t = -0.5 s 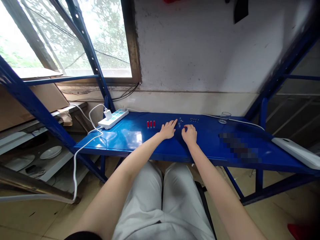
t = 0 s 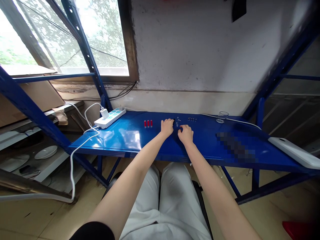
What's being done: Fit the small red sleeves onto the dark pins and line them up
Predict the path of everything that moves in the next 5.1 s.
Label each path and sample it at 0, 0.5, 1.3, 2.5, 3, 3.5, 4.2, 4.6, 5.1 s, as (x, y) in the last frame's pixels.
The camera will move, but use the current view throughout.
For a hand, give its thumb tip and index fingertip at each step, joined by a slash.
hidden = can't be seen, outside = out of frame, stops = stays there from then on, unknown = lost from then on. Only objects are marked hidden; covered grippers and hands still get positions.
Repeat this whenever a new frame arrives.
small black sleeve: (167, 124) (164, 126) (160, 127) (165, 126) (168, 126) (168, 128) (169, 127) (162, 120) (155, 122)
translucent gray pin: hidden hidden hidden (172, 125) (173, 126) (171, 128) (173, 128) (163, 124) (155, 126)
left hand: (171, 125)/(174, 121) (164, 126)/(164, 126) (160, 127)/(160, 126) (164, 128)/(163, 123) (167, 129)/(167, 123) (166, 128)/(166, 126) (171, 128)/(172, 126) (162, 119)/(164, 119) (154, 122)/(157, 122)
right hand: (181, 129)/(179, 127) (174, 129)/(175, 127) (173, 129)/(173, 128) (176, 126)/(175, 126) (175, 127)/(174, 126) (173, 130)/(170, 126) (174, 132)/(173, 124) stops

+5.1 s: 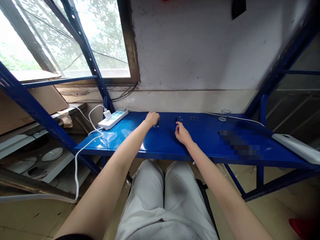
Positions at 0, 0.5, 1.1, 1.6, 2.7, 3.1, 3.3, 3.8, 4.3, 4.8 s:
small black sleeve: (176, 120) (176, 120) (176, 120) (176, 120) hidden hidden (171, 125) (166, 125) stops
left hand: (157, 122)/(159, 122) (157, 122)/(159, 122) (155, 121)/(158, 120) (158, 119)/(160, 118) (175, 123)/(177, 117) (175, 122)/(175, 122) (172, 126)/(172, 124) (166, 126)/(166, 125) stops
right hand: (176, 130)/(175, 122) (176, 131)/(175, 123) (177, 131)/(175, 123) (177, 130)/(175, 123) (185, 127)/(184, 123) (183, 129)/(181, 125) (180, 129)/(179, 125) (175, 126)/(176, 123) (182, 120)/(182, 121) (178, 122)/(179, 124)

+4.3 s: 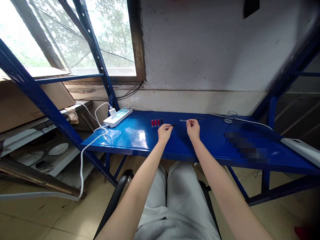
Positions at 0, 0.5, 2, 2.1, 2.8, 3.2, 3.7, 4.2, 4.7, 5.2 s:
small black sleeve: (171, 126) (171, 127) (176, 118) (172, 117) (166, 122) stops
translucent gray pin: (183, 121) (179, 123) (178, 122) (172, 121) (166, 125) stops
left hand: (172, 127)/(171, 126) (170, 126)/(170, 125) (174, 116)/(176, 117) (170, 115)/(172, 115) (166, 122)/(167, 123) (166, 121)/(167, 122) (165, 120)/(168, 118) (159, 124)/(161, 128) stops
right hand: (187, 120)/(187, 121) (184, 122)/(184, 124) (181, 123)/(182, 124) (181, 123)/(182, 124) (179, 125)/(180, 126) stops

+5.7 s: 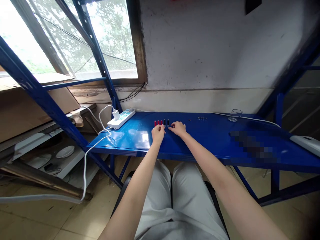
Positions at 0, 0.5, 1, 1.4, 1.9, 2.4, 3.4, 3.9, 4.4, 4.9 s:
small black sleeve: (168, 122) (168, 122) (168, 125) (172, 129) (172, 126) (173, 127) (171, 128) (171, 128) (170, 127) (168, 126)
translucent gray pin: (168, 126) (168, 126) (172, 128) (175, 129) (177, 125) (177, 127) (175, 128) (175, 127) (174, 127) (173, 125)
left hand: (163, 125)/(165, 129) (163, 125)/(165, 129) (167, 126)/(166, 125) (174, 131)/(172, 127) (171, 127)/(170, 126) (173, 129)/(171, 127) (169, 125)/(169, 132) (168, 125)/(168, 133) (167, 124)/(167, 131) (165, 123)/(165, 129)
right hand: (169, 127)/(171, 126) (167, 126)/(169, 126) (171, 128)/(171, 129) (178, 130)/(177, 131) (183, 123)/(179, 122) (179, 124)/(179, 131) (177, 125)/(178, 132) (177, 125)/(178, 132) (176, 125)/(175, 129) (176, 126)/(175, 127)

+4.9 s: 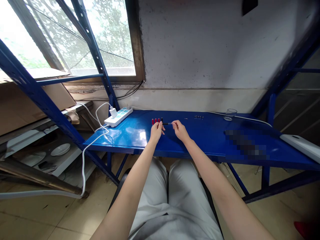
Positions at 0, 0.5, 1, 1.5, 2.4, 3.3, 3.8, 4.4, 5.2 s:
small black sleeve: (165, 124) (165, 125) (164, 126) (165, 127) (169, 129) (180, 119) stops
translucent gray pin: (170, 123) (169, 125) (170, 121) (169, 124) hidden hidden (183, 118) stops
left hand: (162, 121)/(162, 127) (162, 122)/(162, 127) (166, 124)/(165, 127) (167, 125)/(167, 126) (168, 126)/(168, 128) (168, 127)/(168, 129) (168, 127)/(168, 129) (157, 122)/(158, 124) (156, 122)/(157, 124)
right hand: (173, 124)/(172, 125) (171, 126)/(170, 126) (174, 123)/(173, 124) (167, 129)/(168, 131) (168, 130)/(168, 130) (179, 122)/(180, 122) (181, 123)/(181, 123) (169, 126)/(170, 125) (162, 124)/(162, 124)

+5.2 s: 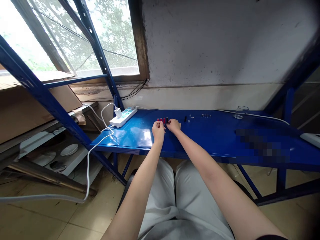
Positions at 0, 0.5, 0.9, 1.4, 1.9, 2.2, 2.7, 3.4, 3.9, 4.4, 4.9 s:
small black sleeve: (167, 121) (173, 126) (176, 124) (177, 125) (177, 127) (176, 126) (175, 125) (176, 125) (174, 126) (171, 126) (172, 128)
translucent gray pin: (173, 125) (176, 127) (180, 123) (181, 124) (180, 126) (179, 126) (179, 125) (180, 126) (178, 126) (177, 126) (176, 123)
left hand: (162, 122)/(163, 124) (171, 124)/(170, 123) (174, 125)/(173, 125) (174, 125)/(173, 126) (174, 124)/(173, 129) (172, 123)/(171, 130) (172, 123)/(173, 126) (174, 124)/(174, 124) (171, 123)/(171, 129) (167, 121)/(167, 131) (176, 125)/(175, 128)
right hand: (168, 124)/(168, 124) (176, 127)/(176, 127) (183, 123)/(179, 124) (182, 124)/(182, 128) (181, 124)/(181, 129) (180, 124)/(180, 129) (180, 124)/(179, 125) (181, 123)/(180, 129) (180, 124)/(179, 130) (181, 124)/(180, 130) (181, 123)/(180, 126)

